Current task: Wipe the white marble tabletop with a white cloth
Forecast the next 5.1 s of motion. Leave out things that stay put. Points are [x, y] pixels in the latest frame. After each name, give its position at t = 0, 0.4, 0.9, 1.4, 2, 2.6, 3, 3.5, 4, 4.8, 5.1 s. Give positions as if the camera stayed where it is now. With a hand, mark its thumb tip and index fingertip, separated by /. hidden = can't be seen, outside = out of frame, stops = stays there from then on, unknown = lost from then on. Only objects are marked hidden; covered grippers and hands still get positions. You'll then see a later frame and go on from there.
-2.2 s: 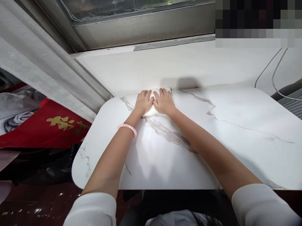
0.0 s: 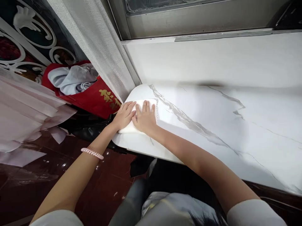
folded white cloth: [138, 116] [150, 136] [163, 98] [175, 99] [187, 145] [197, 99] [202, 97] [210, 143] [214, 135] [224, 100] [239, 134]
left hand: [134, 111]/[137, 103] [145, 130]/[145, 119] [160, 93]/[158, 87] [172, 93]/[172, 87] [187, 139]/[185, 125] [196, 92]/[196, 87] [199, 91]/[198, 85] [213, 134]/[209, 121] [217, 127]/[212, 115] [225, 93]/[222, 88] [241, 123]/[235, 111]
right hand: [134, 115]/[137, 104] [146, 137]/[147, 122] [161, 96]/[161, 89] [174, 97]/[174, 89] [187, 147]/[188, 129] [199, 96]/[198, 88] [203, 94]/[201, 87] [213, 142]/[211, 125] [216, 133]/[214, 118] [230, 94]/[225, 88] [246, 126]/[239, 113]

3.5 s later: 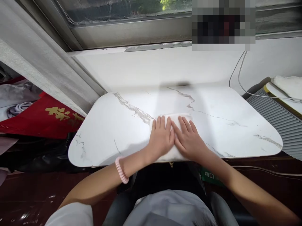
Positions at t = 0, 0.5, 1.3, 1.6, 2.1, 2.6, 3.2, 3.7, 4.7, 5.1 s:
folded white cloth: [172, 137] [175, 129] [181, 97] [192, 123] [211, 144] [202, 105] [204, 93] [232, 132] [224, 98] [220, 95]
left hand: [172, 129]/[169, 118] [175, 121]/[171, 112] [179, 92]/[178, 87] [191, 114]/[187, 106] [209, 133]/[202, 120] [206, 100]/[201, 94] [207, 89]/[204, 83] [235, 125]/[228, 113] [228, 94]/[224, 87] [224, 90]/[220, 85]
right hand: [173, 135]/[171, 121] [175, 127]/[173, 114] [183, 92]/[180, 87] [194, 116]/[190, 106] [209, 135]/[203, 121] [208, 97]/[204, 92] [210, 87]/[206, 83] [236, 122]/[231, 112] [228, 92]/[225, 86] [225, 89]/[223, 84]

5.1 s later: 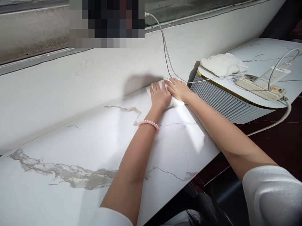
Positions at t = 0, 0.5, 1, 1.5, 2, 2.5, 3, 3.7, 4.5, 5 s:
folded white cloth: [167, 94] [185, 150] [170, 168] [139, 119] [131, 111] [136, 175] [106, 157] [86, 131] outside [40, 167]
left hand: [166, 88]/[163, 83] [185, 147]/[177, 128] [169, 168]/[160, 145] [134, 115]/[132, 105] [126, 109]/[125, 100] [131, 171]/[127, 151] [97, 154]/[97, 140] [71, 130]/[75, 120] outside [24, 166]/[32, 151]
right hand: [167, 87]/[165, 80] [184, 139]/[180, 124] [167, 155]/[161, 138] [135, 111]/[133, 103] [129, 104]/[127, 96] [133, 164]/[130, 144] [99, 149]/[100, 134] [74, 128]/[78, 119] outside [18, 171]/[30, 157]

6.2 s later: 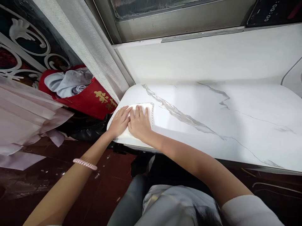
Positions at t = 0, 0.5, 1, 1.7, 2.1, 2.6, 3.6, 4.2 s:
folded white cloth: [134, 121] [149, 124] [165, 94] [174, 109] [188, 138] [197, 100] [221, 131] [234, 126]
left hand: [129, 116]/[132, 109] [145, 119]/[146, 111] [163, 88]/[164, 85] [170, 104]/[170, 97] [188, 133]/[187, 120] [196, 94]/[197, 89] [222, 124]/[219, 113] [238, 119]/[234, 109]
right hand: [129, 121]/[132, 110] [147, 123]/[146, 112] [166, 90]/[164, 85] [173, 108]/[172, 101] [189, 139]/[185, 126] [199, 97]/[198, 90] [226, 128]/[220, 117] [241, 121]/[234, 111]

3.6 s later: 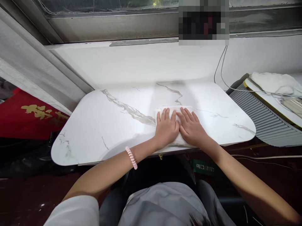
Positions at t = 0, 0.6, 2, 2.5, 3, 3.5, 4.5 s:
folded white cloth: [177, 126] [186, 120] [217, 126] [230, 129] [206, 94] [202, 91] [195, 122]
left hand: [176, 120]/[174, 111] [187, 113]/[185, 105] [221, 122]/[214, 110] [235, 126]/[225, 112] [210, 89]/[206, 83] [205, 87]/[202, 82] [198, 116]/[194, 107]
right hand: [179, 123]/[176, 113] [189, 115]/[186, 107] [220, 122]/[216, 111] [232, 118]/[224, 111] [211, 85]/[207, 82] [207, 84]/[205, 80] [199, 112]/[196, 105]

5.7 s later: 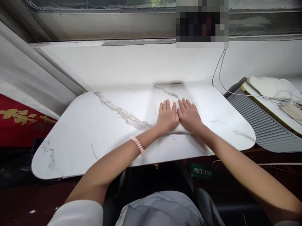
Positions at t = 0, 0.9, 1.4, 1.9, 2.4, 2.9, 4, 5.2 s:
folded white cloth: [176, 117] [158, 110] [155, 97] [148, 126] [137, 139] [130, 104] [96, 135] [99, 99]
left hand: [176, 111]/[174, 104] [157, 104]/[157, 98] [153, 92]/[154, 87] [148, 120]/[148, 110] [135, 134]/[136, 122] [124, 100]/[127, 94] [90, 131]/[97, 120] [94, 95]/[98, 90]
right hand: [178, 110]/[178, 102] [160, 102]/[161, 96] [157, 90]/[157, 87] [151, 118]/[151, 108] [139, 131]/[140, 118] [127, 98]/[130, 94] [90, 132]/[94, 120] [94, 94]/[96, 89]

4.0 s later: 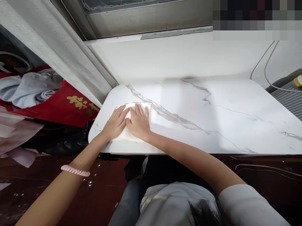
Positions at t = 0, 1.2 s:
folded white cloth: [131, 122] [129, 90]
left hand: [127, 118]/[131, 108] [125, 86]/[128, 82]
right hand: [129, 118]/[129, 108] [126, 86]/[127, 81]

